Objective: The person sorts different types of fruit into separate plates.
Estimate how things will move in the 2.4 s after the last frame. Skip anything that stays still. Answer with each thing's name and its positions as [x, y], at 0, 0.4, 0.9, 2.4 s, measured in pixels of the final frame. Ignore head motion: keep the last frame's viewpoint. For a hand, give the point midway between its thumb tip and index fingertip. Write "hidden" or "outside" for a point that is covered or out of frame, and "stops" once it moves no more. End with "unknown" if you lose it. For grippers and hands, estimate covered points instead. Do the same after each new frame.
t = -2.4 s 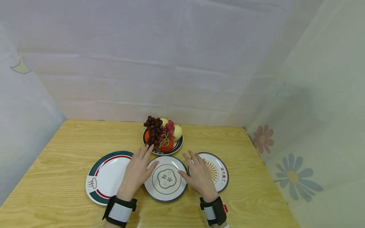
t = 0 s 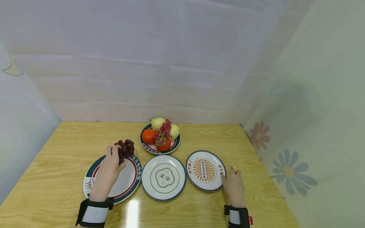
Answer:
dark purple grape bunch: [123, 150] [111, 163] [110, 169] [106, 175]
left hand: [125, 155] [110, 170] [108, 174] [171, 133]

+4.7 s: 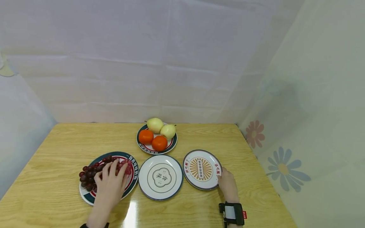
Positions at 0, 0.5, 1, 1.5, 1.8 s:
left hand: [128, 172] [86, 173] [88, 176] stops
right hand: [224, 174] [224, 173] [222, 165] [179, 135] [162, 140]

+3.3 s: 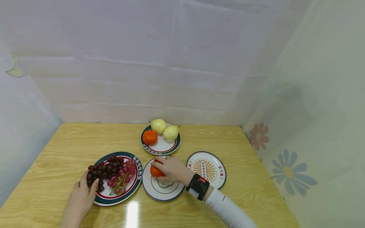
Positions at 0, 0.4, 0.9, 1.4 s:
right hand: [157, 172] [158, 175] [157, 172] [155, 138]

